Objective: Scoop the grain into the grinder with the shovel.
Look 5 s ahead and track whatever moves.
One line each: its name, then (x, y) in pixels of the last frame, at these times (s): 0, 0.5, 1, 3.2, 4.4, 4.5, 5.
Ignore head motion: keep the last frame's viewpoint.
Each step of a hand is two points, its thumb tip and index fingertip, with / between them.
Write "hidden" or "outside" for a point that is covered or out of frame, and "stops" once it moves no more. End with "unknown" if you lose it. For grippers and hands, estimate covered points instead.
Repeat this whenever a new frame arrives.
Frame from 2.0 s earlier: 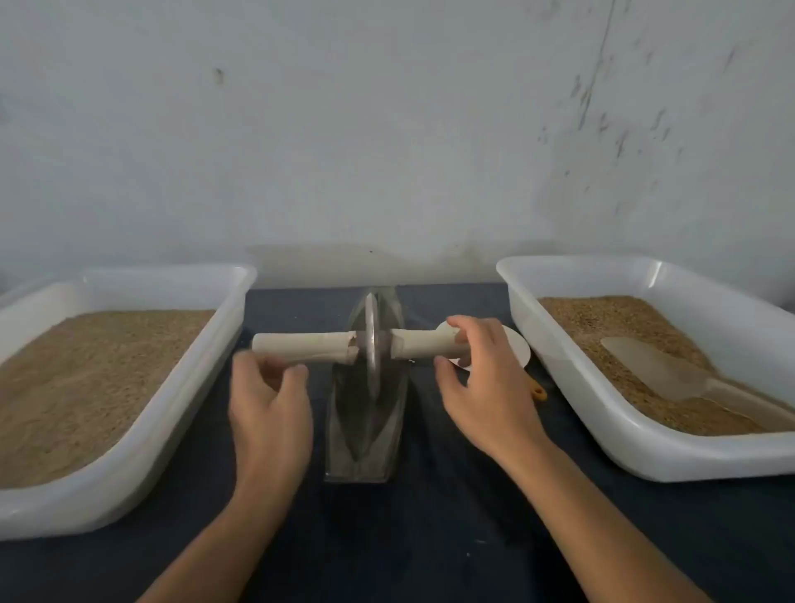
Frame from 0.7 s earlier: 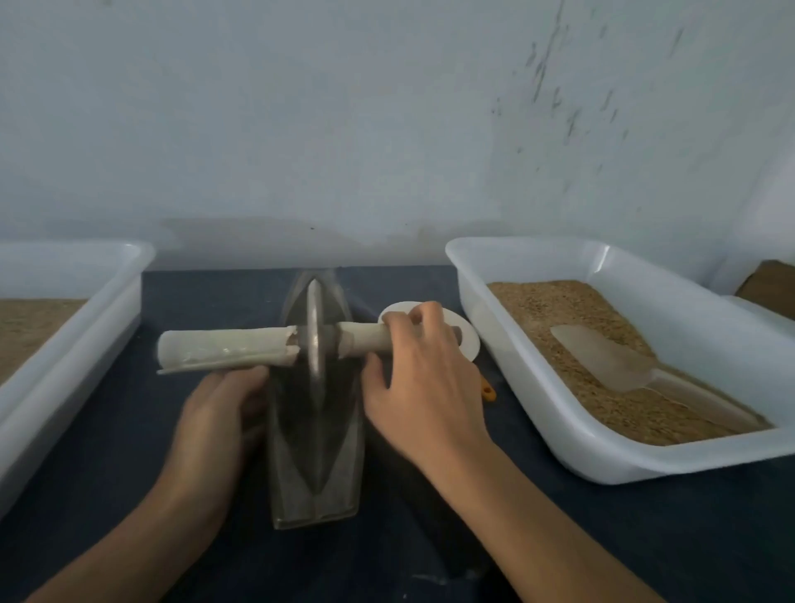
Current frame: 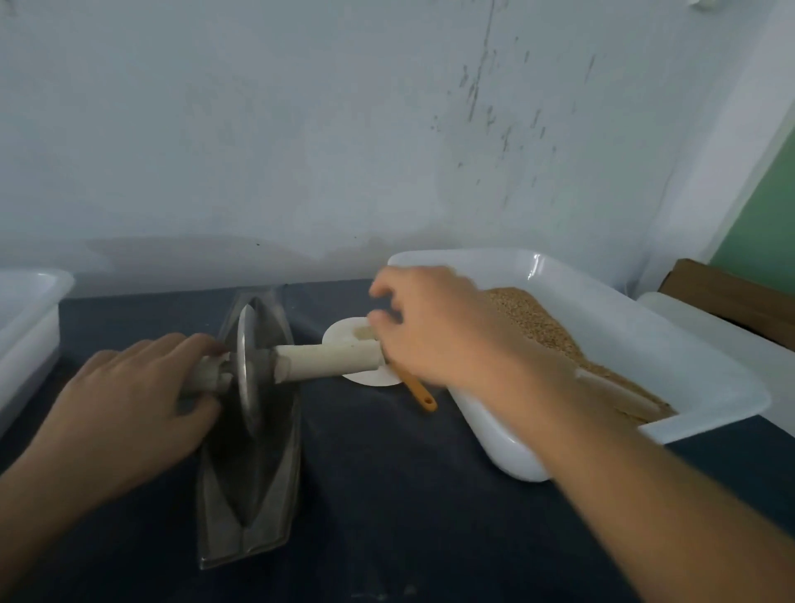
metal grinding wheel with wrapped handles: (248, 368) (249, 367) (238, 350) (201, 323) (147, 291) (146, 289) (160, 297)
clear plastic scoop: (611, 392) (611, 392) (559, 363) (527, 302) (83, 370) (87, 377) (162, 370)
left hand: (214, 401)/(223, 363) (234, 386)/(225, 365) (228, 369)/(214, 363) (196, 347)/(161, 340) (152, 303)/(153, 329) (152, 303)/(152, 329) (161, 310)/(162, 331)
right hand: (376, 306)/(374, 298) (582, 343)/(600, 348) (554, 383)/(578, 391) (532, 312)/(536, 348) (351, 321)/(387, 359) (342, 327)/(383, 363) (319, 328)/(370, 345)

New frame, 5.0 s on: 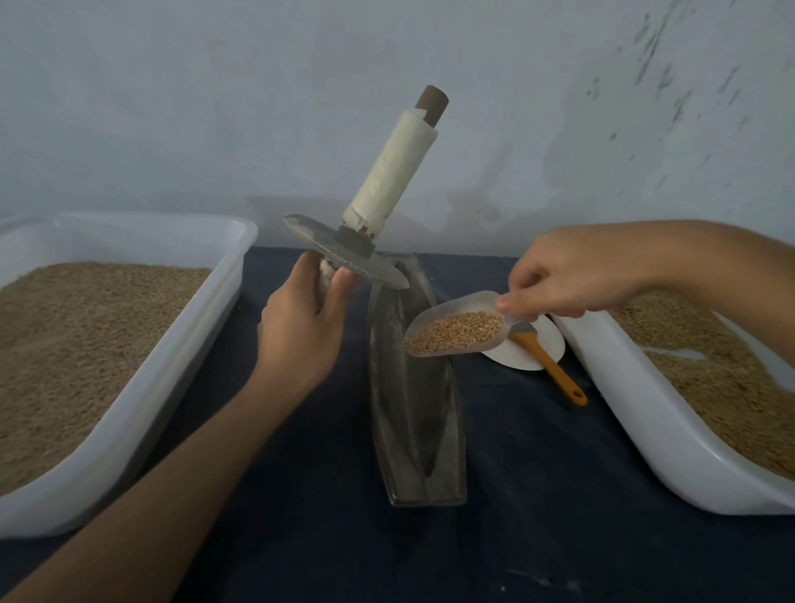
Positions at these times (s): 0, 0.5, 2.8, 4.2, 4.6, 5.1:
metal grinding wheel with wrapped handles: (347, 251) (348, 253) (347, 276) (366, 276) (352, 262) (342, 255)
clear plastic scoop: (482, 320) (459, 308) (691, 365) (719, 314) (588, 294) (499, 316)
left hand: (349, 264)/(340, 283) (350, 267)/(341, 286) (339, 298)/(314, 295) (370, 290)/(359, 308) (352, 276)/(351, 295) (344, 268)/(342, 287)
right hand: (488, 300)/(535, 325) (467, 300)/(512, 291) (697, 349)/(716, 383) (771, 299)/(734, 329) (643, 262)/(602, 297) (529, 282)/(534, 319)

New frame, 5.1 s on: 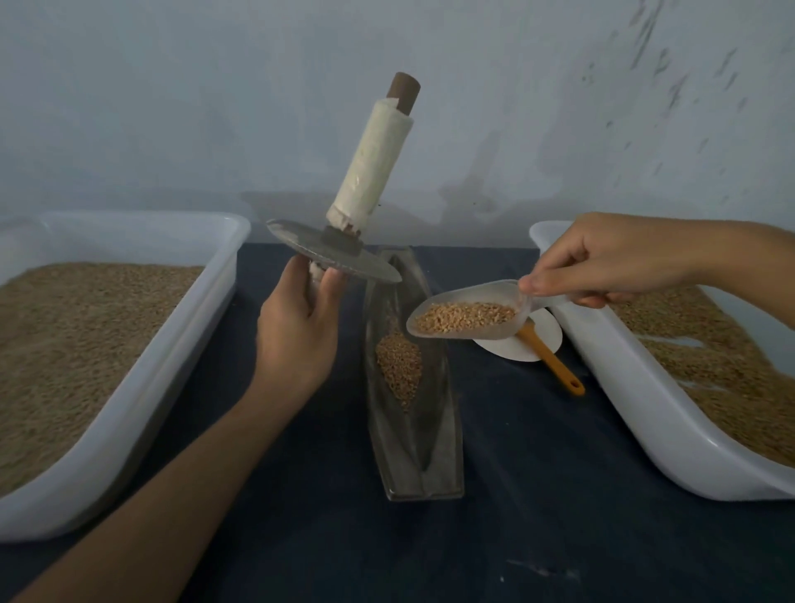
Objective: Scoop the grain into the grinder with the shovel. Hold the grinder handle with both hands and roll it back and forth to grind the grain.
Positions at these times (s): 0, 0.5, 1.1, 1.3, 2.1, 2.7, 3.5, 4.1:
metal grinding wheel with wrapped handles: (334, 250) (341, 255) (343, 256) (345, 258) (349, 270) (357, 276) (367, 287) (410, 329)
clear plastic scoop: (494, 308) (477, 314) (465, 305) (476, 305) (782, 307) (708, 357) (703, 355) (699, 353)
left hand: (336, 263)/(335, 283) (346, 265)/(340, 288) (347, 268)/(340, 292) (347, 270)/(341, 293) (350, 287)/(335, 308) (357, 292)/(340, 309) (363, 300)/(343, 297) (396, 342)/(380, 323)
right hand: (523, 274)/(530, 311) (488, 284)/(489, 298) (477, 285)/(486, 292) (487, 277)/(503, 302) outside (694, 374)/(723, 386) (441, 198)/(469, 252) (447, 283)/(472, 335)

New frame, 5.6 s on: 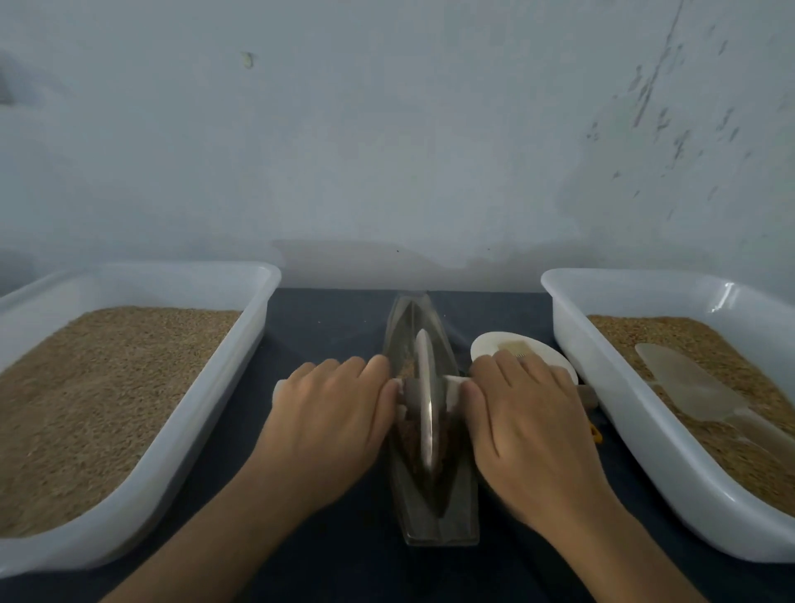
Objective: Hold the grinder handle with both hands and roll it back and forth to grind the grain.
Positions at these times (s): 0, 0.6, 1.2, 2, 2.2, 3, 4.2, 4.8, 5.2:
metal grinding wheel with wrapped handles: (426, 395) (426, 381) (424, 337) (424, 351) (435, 387) (427, 391) (417, 366) (420, 386) (417, 361)
left hand: (392, 379)/(371, 406) (391, 355)/(375, 383) (384, 323)/(372, 345) (383, 332)/(365, 353) (394, 358)/(371, 388) (386, 366)/(366, 399) (377, 344)/(361, 372) (373, 364)/(358, 400) (374, 340)/(352, 386)
right hand: (475, 375)/(480, 404) (467, 356)/(469, 383) (452, 311)/(463, 345) (459, 323)/(470, 363) (478, 364)/(482, 393) (470, 367)/(474, 398) (457, 347)/(473, 376) (464, 368)/(475, 389) (537, 329)/(534, 315)

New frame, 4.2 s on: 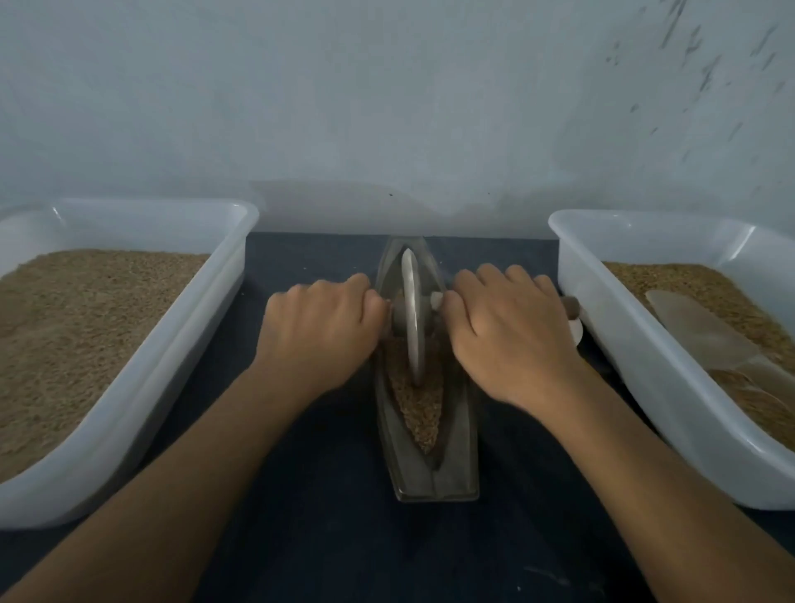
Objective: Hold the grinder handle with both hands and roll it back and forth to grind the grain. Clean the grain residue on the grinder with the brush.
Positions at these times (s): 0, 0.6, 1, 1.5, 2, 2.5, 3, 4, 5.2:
metal grinding wheel with wrapped handles: (412, 313) (416, 334) (412, 308) (405, 309) (379, 268) (371, 271) (361, 266) (358, 262) (370, 266)
orange-handled brush: (599, 377) (599, 377) (599, 377) (545, 324) (486, 260) (446, 260) (441, 268) (434, 282) (471, 320)
left hand: (368, 289)/(350, 320) (364, 311)/(347, 349) (365, 285)/(341, 335) (349, 281)/(338, 335) (323, 260)/(325, 307) (319, 269)/(311, 310) (311, 273)/(304, 306) (314, 279)/(311, 299) (319, 261)/(321, 306)
right hand: (458, 292)/(474, 324) (466, 313)/(477, 337) (549, 271)/(546, 255) (555, 363)/(559, 336) (511, 270)/(515, 266) (453, 235)/(468, 243) (450, 249)/(463, 256) (444, 266)/(452, 276) (494, 243)/(522, 275)

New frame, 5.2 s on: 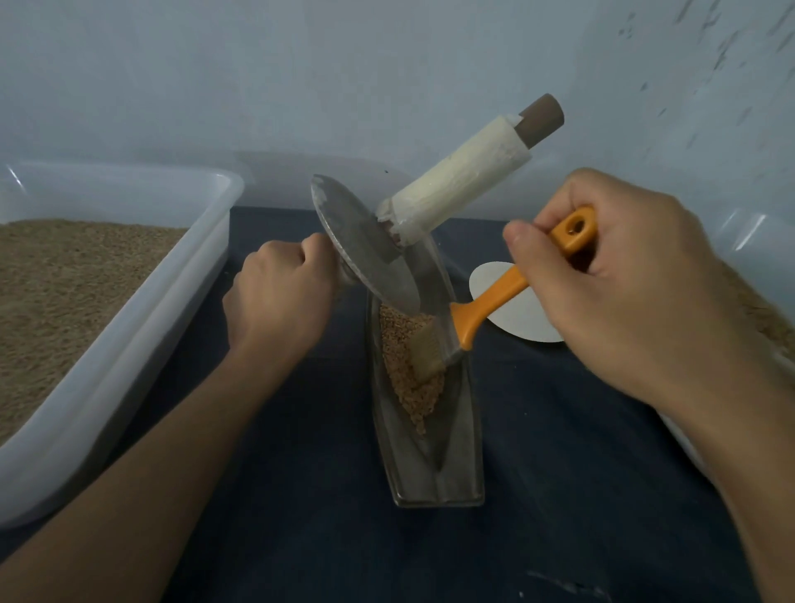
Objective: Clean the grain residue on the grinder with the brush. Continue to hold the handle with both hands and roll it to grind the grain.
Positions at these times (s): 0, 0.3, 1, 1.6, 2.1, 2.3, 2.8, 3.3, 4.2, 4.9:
metal grinding wheel with wrapped handles: (365, 245) (364, 244) (360, 242) (358, 246) (382, 267) (389, 269) (413, 278) (422, 327) (427, 326) (426, 336)
orange-handled brush: (482, 308) (475, 322) (505, 318) (570, 254) (518, 289) (510, 314) (504, 283) stops
left hand: (309, 238)/(311, 287) (308, 238)/(305, 290) (300, 236)/(299, 287) (298, 238)/(300, 296) (321, 242)/(321, 305) (329, 244)/(324, 311) (348, 241)/(324, 301) (374, 287)/(346, 331) (377, 285)/(347, 326) (373, 296)/(349, 340)
right hand: (509, 221)/(539, 259) (484, 228)/(516, 267) (527, 209)/(556, 249) (657, 185)/(654, 230) (531, 339)/(525, 298) (499, 377)/(502, 340) (501, 207)/(506, 246) (504, 300)/(498, 325) (502, 303)/(498, 323) (508, 317)/(503, 320)

